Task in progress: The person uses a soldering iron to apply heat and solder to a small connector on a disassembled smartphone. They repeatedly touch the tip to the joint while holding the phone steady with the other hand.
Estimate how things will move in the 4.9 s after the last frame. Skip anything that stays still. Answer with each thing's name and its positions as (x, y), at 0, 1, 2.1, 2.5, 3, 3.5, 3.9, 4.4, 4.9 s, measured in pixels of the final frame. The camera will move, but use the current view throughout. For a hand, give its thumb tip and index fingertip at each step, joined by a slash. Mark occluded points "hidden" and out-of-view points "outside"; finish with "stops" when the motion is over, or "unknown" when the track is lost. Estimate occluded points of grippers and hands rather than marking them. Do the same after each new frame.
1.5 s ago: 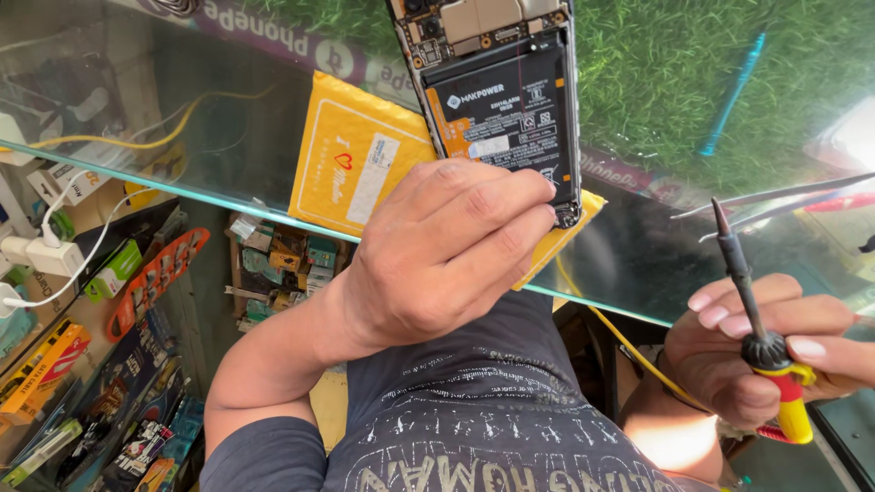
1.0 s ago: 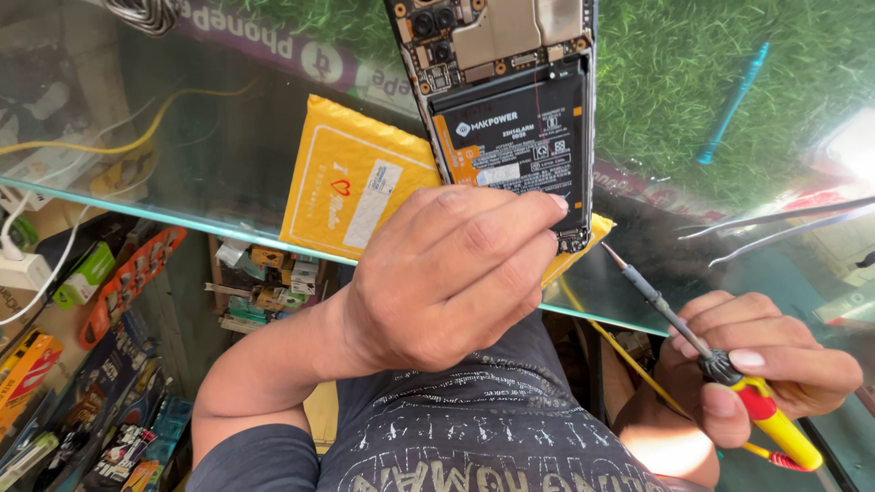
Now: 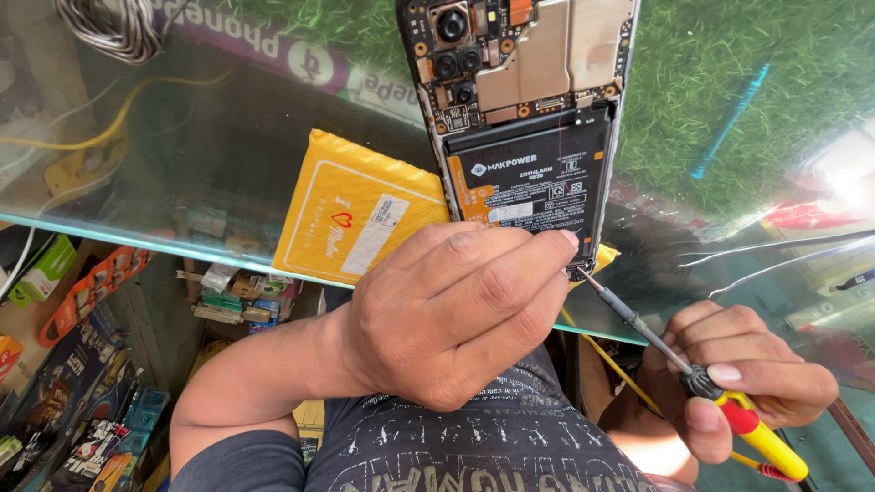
red and yellow soldering iron: (699, 380) (780, 368) (791, 335) (795, 343) (776, 340) (836, 334) (817, 329) stops
disassembled smartphone: (524, 139) (515, 134) (502, 101) (498, 107) (511, 107) (509, 111) (503, 117) (512, 117) (512, 117)
left hand: (530, 304)/(559, 268) (528, 289)/(560, 263) (515, 264)/(543, 238) (515, 272)/(533, 251) (517, 281)/(533, 258) (535, 287)/(542, 257) stops
right hand: (709, 391)/(748, 369) (796, 397)/(814, 351) (794, 362)/(814, 307) (804, 373)/(818, 315) (776, 349)/(792, 310) (826, 341)/(869, 318) (822, 332)/(866, 316) stops

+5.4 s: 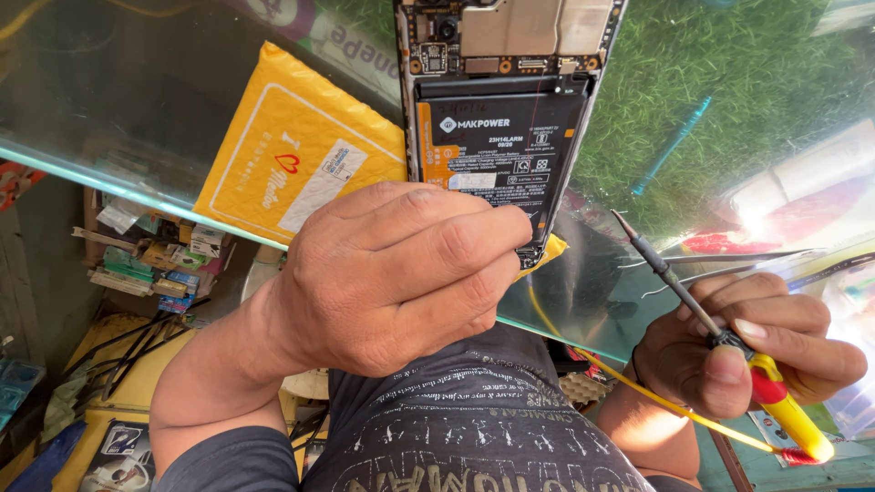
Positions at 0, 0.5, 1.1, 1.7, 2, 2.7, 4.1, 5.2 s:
red and yellow soldering iron: (727, 343) (735, 344) (731, 353) (726, 348) (731, 345) (729, 344) (717, 344) (705, 341)
disassembled smartphone: (498, 109) (502, 107) (529, 93) (539, 95) (542, 92) (540, 91) (515, 90) (519, 92)
left hand: (501, 281)/(508, 259) (503, 283)/(513, 259) (499, 272)/(513, 252) (506, 273)/(514, 254) (509, 265)/(520, 247) (512, 266)/(516, 250) (489, 269)/(516, 248) (495, 263)/(506, 250)
right hand: (738, 348)/(770, 337) (750, 352)/(773, 333) (739, 370)/(767, 332) (727, 357)/(759, 322) (730, 350)/(761, 322) (729, 349)/(756, 319) (715, 351)/(741, 323) (705, 347)/(737, 312)

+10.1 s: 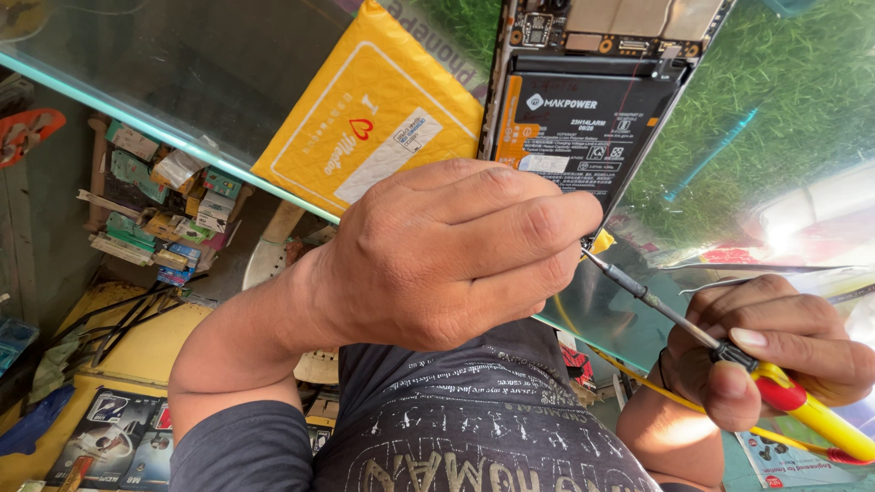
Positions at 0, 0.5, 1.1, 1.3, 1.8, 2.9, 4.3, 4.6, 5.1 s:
red and yellow soldering iron: (733, 355) (734, 354) (731, 356) (724, 359) (742, 361) (785, 344) (755, 370) (746, 374) (742, 368)
disassembled smartphone: (585, 90) (587, 89) (592, 86) (593, 87) (591, 86) (589, 88) (602, 83) (608, 83) (612, 86)
left hand: (529, 271)/(552, 249) (531, 267)/(555, 244) (539, 264)/(559, 242) (541, 260)/(559, 243) (536, 265)/(556, 243) (545, 265)/(565, 249) (544, 268)/(560, 244) (552, 264)/(561, 248) (558, 263)/(565, 251)
right hand: (729, 357)/(760, 333) (738, 361)/(760, 333) (723, 361)/(759, 337) (712, 365)/(758, 342) (759, 375)/(775, 338) (805, 357)/(819, 337) (768, 384)/(804, 358) (731, 383)/(784, 370) (735, 374)/(783, 357)

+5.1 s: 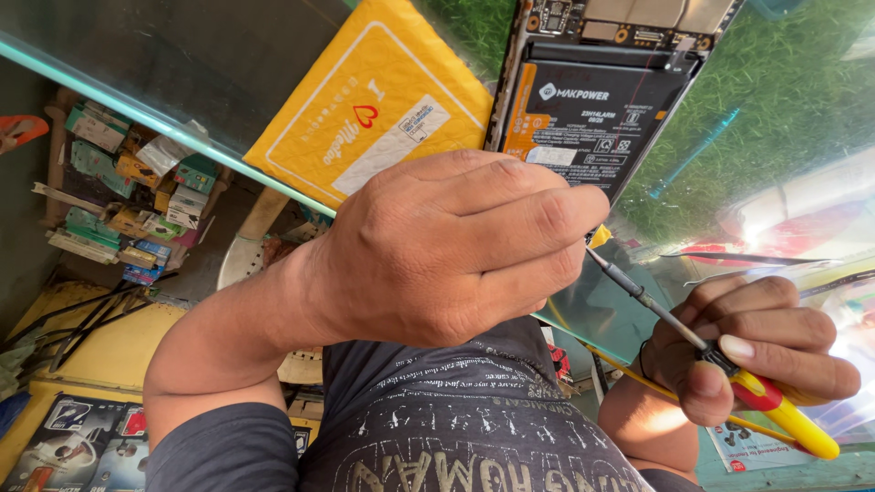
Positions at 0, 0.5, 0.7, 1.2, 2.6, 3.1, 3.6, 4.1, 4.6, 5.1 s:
red and yellow soldering iron: (716, 359) (718, 358) (718, 356) (718, 356) (708, 353) (708, 354) (711, 354) (719, 354) (724, 355) (715, 309)
disassembled smartphone: (597, 82) (600, 81) (600, 80) (599, 80) (579, 85) (585, 86) (587, 85) (588, 85) (563, 84) (564, 94)
right hand: (710, 366)/(754, 349) (711, 362)/(757, 346) (713, 363)/(756, 345) (711, 362)/(754, 345) (700, 359)/(741, 338) (699, 360)/(742, 342) (705, 362)/(745, 342) (715, 365)/(749, 340) (730, 372)/(744, 336) (757, 365)/(725, 336)

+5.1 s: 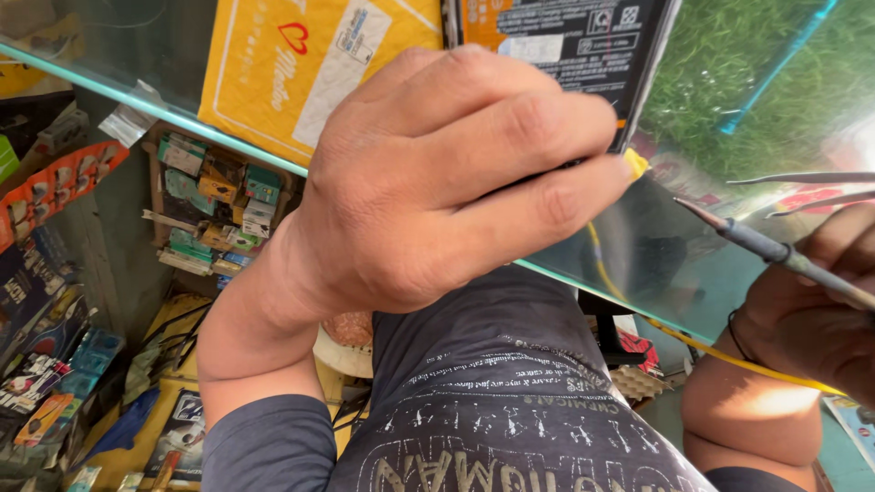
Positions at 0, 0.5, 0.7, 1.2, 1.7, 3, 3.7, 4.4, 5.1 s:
red and yellow soldering iron: (834, 283) (835, 300) (832, 308) (849, 344) (838, 337) (824, 329) stops
disassembled smartphone: (567, 30) (570, 43) (573, 51) (605, 51) (611, 48) (595, 52) (607, 46) stops
left hand: (512, 212)/(580, 169) (523, 216)/(583, 170) (524, 219)/(579, 174) (555, 241)/(598, 209) (569, 243)/(608, 213) (563, 227)/(596, 208) (568, 223)/(603, 207) stops
right hand: outside/(852, 316) outside/(866, 336) outside/(851, 335) (854, 376)/(859, 319) (839, 365)/(859, 315) (824, 349)/(844, 306) (819, 345)/(844, 305) (826, 347)/(848, 305) (826, 350)/(850, 308)

